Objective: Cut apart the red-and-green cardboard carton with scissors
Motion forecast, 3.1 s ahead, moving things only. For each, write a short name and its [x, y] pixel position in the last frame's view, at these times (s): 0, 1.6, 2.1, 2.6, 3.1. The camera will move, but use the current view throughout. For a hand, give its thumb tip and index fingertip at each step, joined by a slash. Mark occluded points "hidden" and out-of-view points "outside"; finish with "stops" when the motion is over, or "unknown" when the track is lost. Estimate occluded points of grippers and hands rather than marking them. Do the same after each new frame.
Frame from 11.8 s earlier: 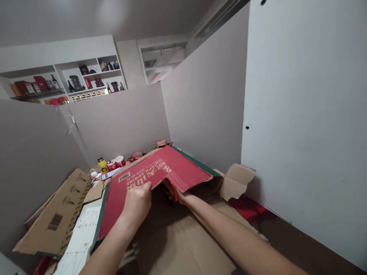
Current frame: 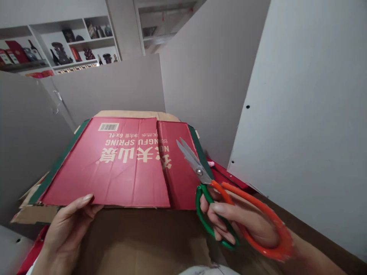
red-and-green cardboard carton: [135, 159] hidden hidden [113, 204] [123, 202]
scissors with orange and green handles: [215, 192] [209, 170] [245, 245] [236, 244] [218, 235]
right hand: [210, 202]/[207, 213] [203, 153]/[204, 185] [245, 229]/[244, 274] [237, 236]/[233, 268] [217, 226]/[212, 258]

